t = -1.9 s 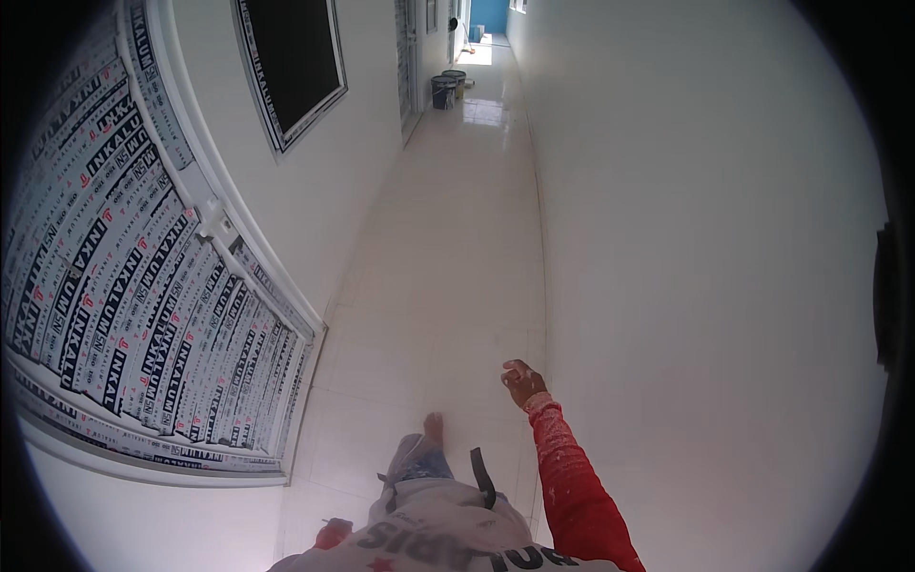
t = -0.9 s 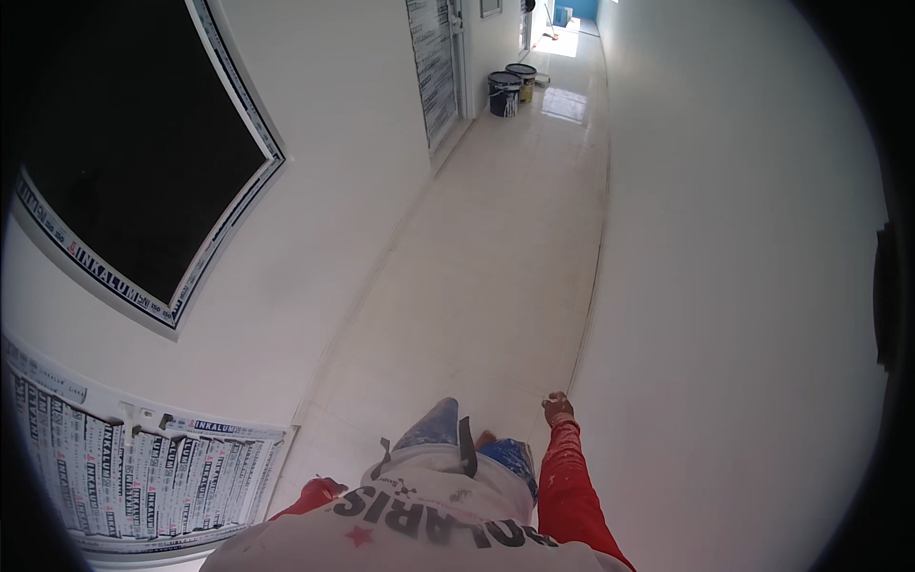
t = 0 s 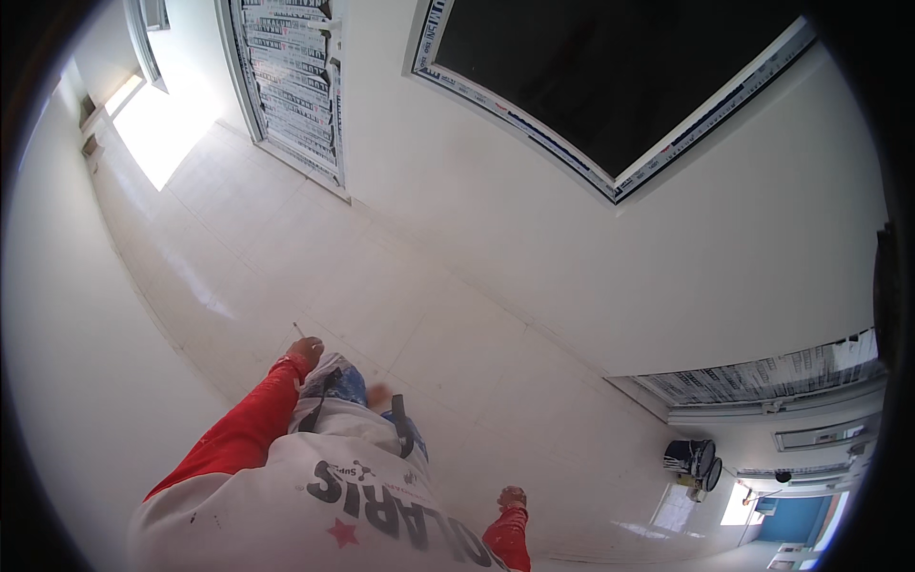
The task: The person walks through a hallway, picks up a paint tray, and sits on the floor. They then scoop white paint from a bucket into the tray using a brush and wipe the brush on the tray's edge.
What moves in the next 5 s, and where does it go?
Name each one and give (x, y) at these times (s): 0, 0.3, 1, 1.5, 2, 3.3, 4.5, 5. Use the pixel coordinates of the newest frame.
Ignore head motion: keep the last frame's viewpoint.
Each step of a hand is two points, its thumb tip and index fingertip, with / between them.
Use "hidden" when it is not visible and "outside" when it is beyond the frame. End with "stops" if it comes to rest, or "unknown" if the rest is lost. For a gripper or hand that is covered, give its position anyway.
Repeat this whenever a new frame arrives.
door covered in printed protective film: (296, 86) (296, 86) (296, 86) (295, 3) (297, 17) (306, 0) (309, 32) (342, 20)
cigarette: (299, 330) (201, 423) (198, 294) (184, 204) (183, 142) (198, 110) hidden (173, 179)
left hand: (321, 354)/(321, 351) (231, 424)/(230, 429) (218, 287)/(223, 291) (211, 282)/(211, 285) (198, 139)/(200, 144) (202, 120)/(203, 125) (199, 183)/(202, 190) (185, 170)/(187, 174)
right hand: (504, 485)/(507, 484) (560, 351)/(564, 350) (286, 85)/(291, 78) (320, 47)/(325, 43) (334, 43)/(339, 46) (332, 24)/(333, 32) (342, 33)/(347, 36) (366, 35)/(373, 39)

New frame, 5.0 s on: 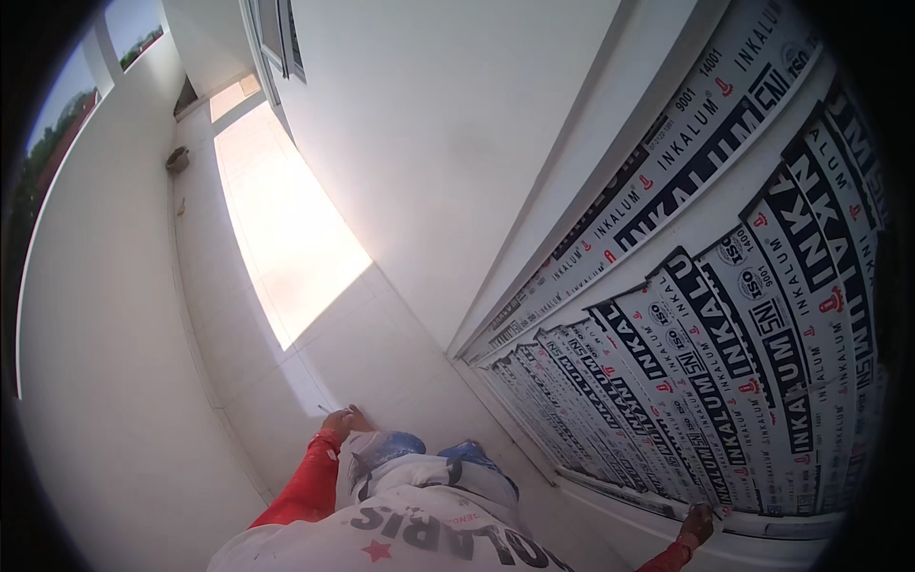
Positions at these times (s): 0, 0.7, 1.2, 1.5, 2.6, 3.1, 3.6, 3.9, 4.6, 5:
small white rectangular paint tray: hidden hidden hidden hidden (383, 82) (383, 82) (383, 82) (383, 82) (389, 72) (358, 14)
cigarette: (325, 409) (221, 307) (176, 384) (180, 290) (223, 103) (282, 67) (344, 39) (380, 27) (398, 35) (380, 10)
left hand: (351, 414)/(351, 411) (234, 308)/(237, 305) (195, 369)/(194, 376) (194, 277)/(196, 285) (231, 106)/(231, 109) (288, 65)/(287, 70) (341, 51)/(340, 55) (373, 31)/(375, 34) (387, 37)/(389, 40) (365, 10)/(372, 17)
right hand: (698, 502)/(698, 503) (460, 334)/(470, 334) (221, 158)/(222, 158) (244, 167)/(248, 168) (287, 90)/(290, 92) (318, 88)/(320, 93) (344, 71)/(345, 77) (358, 81)/(361, 88) (377, 76)/(377, 81) (345, 23)/(348, 26)

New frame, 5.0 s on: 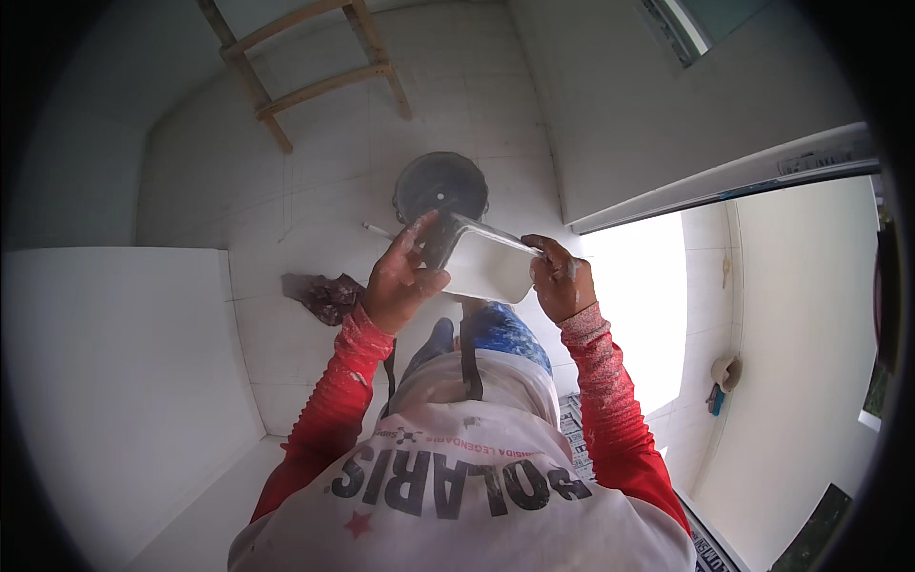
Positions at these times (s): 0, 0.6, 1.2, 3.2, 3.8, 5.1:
small white rectangular paint tray: (486, 263) (688, 379) (739, 319) (686, 5) outside hidden
cigarette: (377, 230) (584, 240) (667, 251) outside outside outside
left hand: (445, 276)/(429, 215) (669, 334)/(660, 324) (681, 270)/(669, 274) outside outside outside
right hand: (541, 262)/(530, 244) (685, 421)/(703, 383) (746, 335)/(739, 333) (686, 8)/(694, 16) outside unknown

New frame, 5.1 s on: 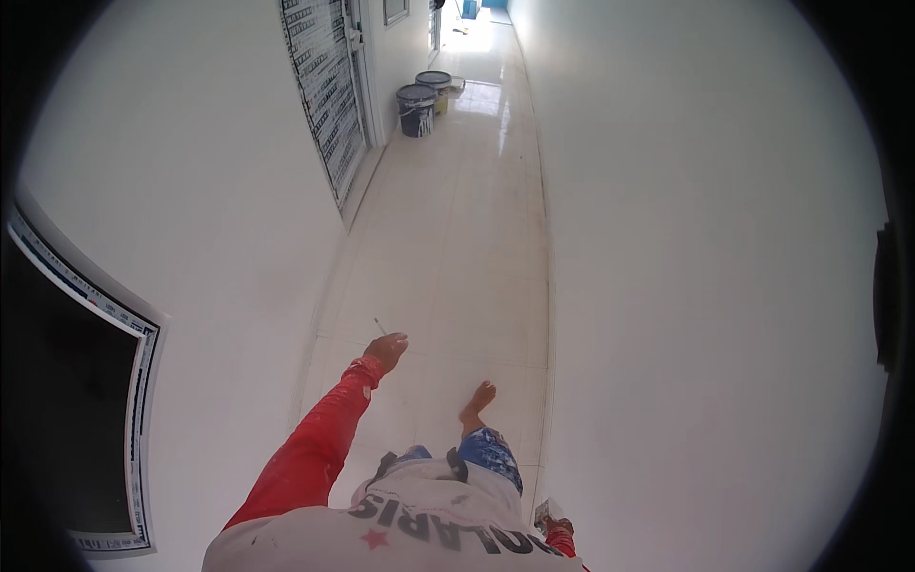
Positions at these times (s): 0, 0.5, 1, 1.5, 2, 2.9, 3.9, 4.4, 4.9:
small white rectangular paint tray: hidden (561, 224) (575, 229) (553, 130) (537, 97) (463, 55) (499, 104) (488, 102) (481, 100)
paint-spattered blue bucket lid: (416, 93) (416, 93) (416, 93) (416, 93) (416, 93) (416, 93) (417, 114) (417, 106) (425, 76)
cigarette: (380, 326) (366, 348) (440, 166) hidden hidden hidden (514, 96) (502, 97) (494, 97)
left hand: (403, 345)/(404, 338) (399, 351)/(393, 361) (459, 170)/(456, 175) (456, 161)/(455, 165) (474, 116)/(470, 119) (457, 58)/(460, 65) (503, 98)/(509, 105) (492, 96)/(497, 104) (485, 95)/(490, 103)

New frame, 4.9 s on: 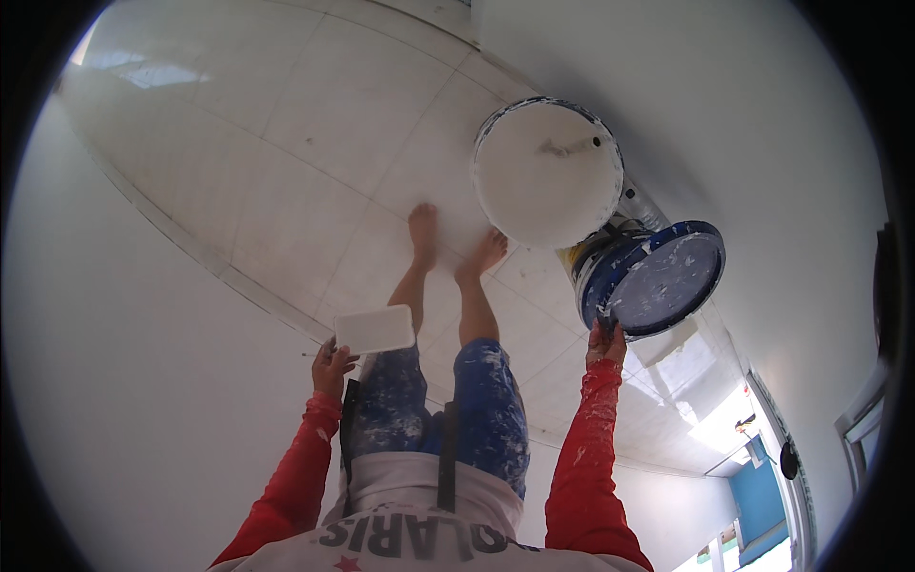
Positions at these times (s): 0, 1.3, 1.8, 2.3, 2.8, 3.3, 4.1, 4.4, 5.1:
small white rectangular paint tray: (375, 330) (362, 262) (397, 219) (465, 158) (470, 156) (467, 131) (474, 147) (489, 161) (495, 156)
paint-spattered blue bucket lid: (658, 282) (632, 289) stops
wide white paintbrush: (560, 149) (568, 152) (574, 172) (590, 191) (587, 217) (573, 217) (581, 229) (605, 246) (516, 192)
cigarette: (309, 355) (297, 248) (326, 189) (435, 85) (454, 83) (392, 130) (424, 128) stops
left hand: (343, 345)/(338, 336) (337, 257)/(329, 242) (357, 199)/(363, 189) (463, 109)/(469, 115) (487, 112)/(483, 116) (435, 150)/(436, 119) (453, 155)/(462, 137) (457, 150)/(461, 122) (473, 169)/(466, 144)
right hand: (620, 322)/(610, 317) (561, 153)/(577, 148) (591, 181)/(600, 176) (594, 193)/(598, 193) (607, 229)/(606, 226) (589, 225)/(587, 222) (601, 245)/(602, 240) (632, 281)/(631, 272) (544, 210)/(548, 202)

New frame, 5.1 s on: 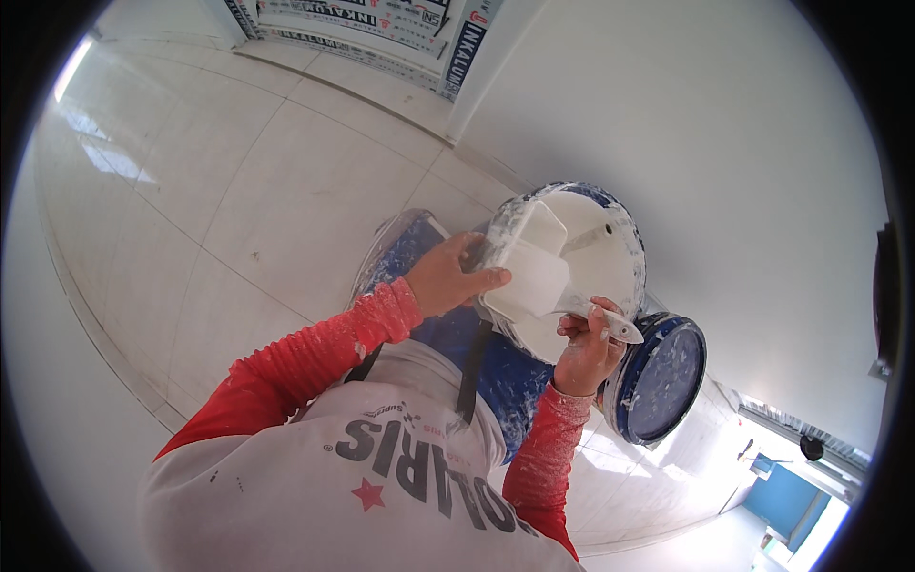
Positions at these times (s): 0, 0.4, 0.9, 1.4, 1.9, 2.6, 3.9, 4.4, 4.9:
small white rectangular paint tray: (523, 255) (526, 253) (528, 252) (532, 257) (530, 259) (529, 257) (534, 275) stops
wide white paintbrush: (563, 295) (560, 295) (576, 312) (592, 325) (625, 333) (615, 324) (569, 328) (583, 335) (606, 363)
cigarette: (440, 221) (442, 222) (444, 219) (450, 216) (463, 207) (465, 207) (471, 216) stops
left hand: (504, 273)/(477, 245) (506, 272)/(481, 241) (509, 263)/(484, 240) (512, 262)/(490, 242) (512, 256)/(497, 234) (511, 250)/(499, 228) (508, 262)/(505, 248) stops
right hand: (601, 310)/(597, 301) (595, 312)/(594, 303) (614, 329)/(611, 321) (631, 344)/(627, 338) (646, 358)/(650, 350) (629, 359)/(651, 355) (575, 354)/(592, 350) (594, 360)/(608, 355) (625, 390)/(637, 385)

